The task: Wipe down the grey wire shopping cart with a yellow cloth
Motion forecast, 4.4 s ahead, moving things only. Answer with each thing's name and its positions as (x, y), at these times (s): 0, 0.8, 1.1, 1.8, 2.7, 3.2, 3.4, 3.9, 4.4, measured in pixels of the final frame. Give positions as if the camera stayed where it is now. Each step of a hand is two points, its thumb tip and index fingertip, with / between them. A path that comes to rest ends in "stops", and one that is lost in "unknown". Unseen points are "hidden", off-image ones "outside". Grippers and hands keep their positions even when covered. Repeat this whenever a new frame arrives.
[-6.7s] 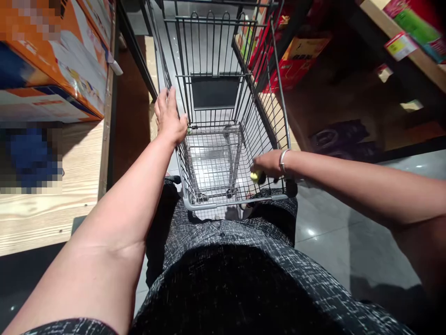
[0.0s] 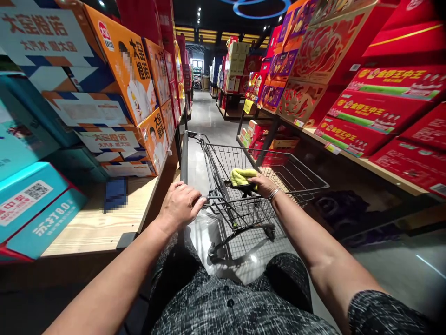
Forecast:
grey wire shopping cart: (247, 191) (249, 192) (249, 192) (249, 192) (249, 192) (249, 192) (248, 183) (242, 180) (232, 177)
yellow cloth: (242, 178) (234, 175) (231, 169) (229, 170) (193, 211) (188, 207) (203, 192) (201, 195) (225, 189)
left hand: (204, 197)/(199, 200) (234, 183)/(233, 162) unknown
right hand: (246, 180)/(240, 173) (233, 175)/(229, 167) (234, 164)/(232, 161) (226, 184)/(221, 165) (190, 230)/(183, 225) (189, 213)/(179, 211) (202, 205)/(195, 204) (204, 200)/(197, 197) (226, 196)/(220, 190)

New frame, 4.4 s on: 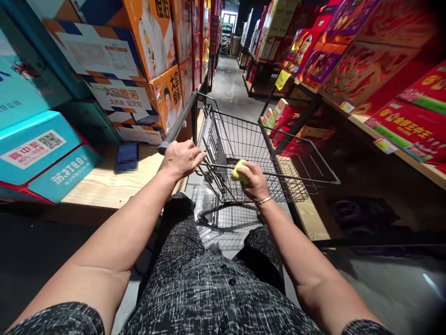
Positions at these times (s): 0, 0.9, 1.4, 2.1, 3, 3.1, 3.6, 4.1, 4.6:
grey wire shopping cart: (251, 158) (245, 159) (244, 158) (239, 153) (240, 155) (241, 156) (241, 153) (245, 153) (245, 152)
yellow cloth: (240, 171) (215, 185) (224, 189) (234, 199) (291, 176) (281, 173) (264, 171) (299, 179) (246, 193)
left hand: (206, 153)/(198, 156) (197, 160)/(196, 156) (200, 160)/(195, 155) (208, 165)/(203, 166) (211, 163)/(203, 164) (215, 168)/(210, 163) (232, 174)/(230, 165) (235, 176)/(238, 169) (234, 175)/(239, 168)
right hand: (239, 178)/(234, 171) (215, 190)/(211, 189) (228, 189)/(220, 185) (235, 202)/(230, 200) (296, 182)/(291, 169) (284, 179)/(279, 166) (267, 177)/(261, 165) (296, 184)/(305, 174) (246, 200)/(242, 195)

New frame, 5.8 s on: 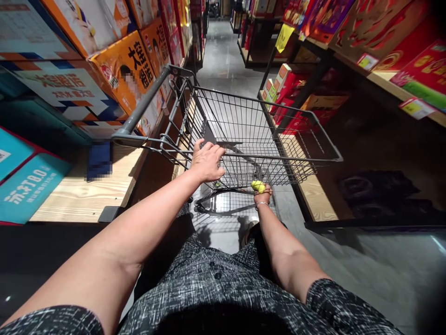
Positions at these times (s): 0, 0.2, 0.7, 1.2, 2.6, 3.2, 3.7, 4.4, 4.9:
grey wire shopping cart: (233, 137) (234, 138) (233, 137) (232, 137) (250, 138) (246, 128) (240, 130) (242, 127) (240, 125)
yellow cloth: (259, 186) (265, 180) (289, 169) (278, 180) (316, 161) (269, 156) (281, 177) (248, 190) (257, 161)
left hand: (222, 167)/(225, 156) (222, 167)/(225, 156) (222, 166)/(224, 157) (224, 167)/(223, 156) (237, 152)/(235, 146) (255, 161)/(261, 150) (247, 153)/(250, 147) (251, 151)/(246, 150) (251, 150)/(247, 150)
right hand: (255, 188)/(258, 182) (264, 184)/(268, 179) (284, 175)/(293, 165) (274, 178)/(279, 176) (309, 169)/(316, 157) (274, 166)/(272, 149) (291, 192)/(284, 175) (247, 200)/(243, 200) (250, 173)/(241, 170)

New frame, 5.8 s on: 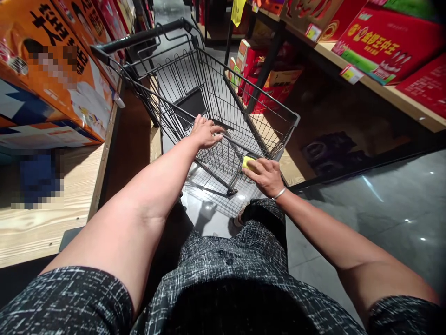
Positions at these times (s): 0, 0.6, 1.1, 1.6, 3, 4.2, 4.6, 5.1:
grey wire shopping cart: (209, 110) (212, 114) (212, 114) (213, 117) (212, 117) (211, 123) (216, 123) (223, 117)
yellow cloth: (248, 165) (244, 180) (247, 166) (266, 161) (249, 181) (267, 163) (249, 165) (239, 159)
left hand: (223, 136)/(223, 133) (224, 141)/(222, 135) (222, 145)/(223, 129) (235, 158)/(242, 144) (258, 171)/(263, 159) (249, 194)/(242, 183) (232, 188)/(226, 179) (217, 173)/(214, 166)
right hand: (249, 175)/(241, 171) (240, 189)/(237, 189) (252, 176)/(240, 170) (273, 169)/(263, 158) (253, 186)/(251, 177) (274, 167)/(267, 161) (255, 173)/(247, 160) (241, 165)/(232, 155)

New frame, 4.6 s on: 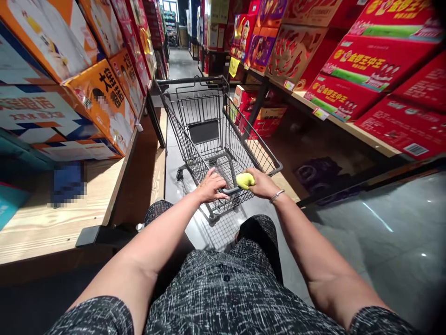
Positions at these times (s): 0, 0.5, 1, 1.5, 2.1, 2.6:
yellow cloth: (245, 180) (236, 174) (241, 172) (204, 187) (206, 191) (207, 200)
left hand: (230, 198)/(225, 191) (217, 185)/(215, 179) (215, 185)/(212, 178) (201, 183)/(203, 180) (208, 177)/(203, 177) (202, 167)/(199, 175)
right hand: (249, 186)/(242, 175) (238, 179)/(230, 171) (245, 180)/(242, 163) (207, 197)/(198, 194) (208, 196)/(201, 197) (210, 205)/(204, 206)

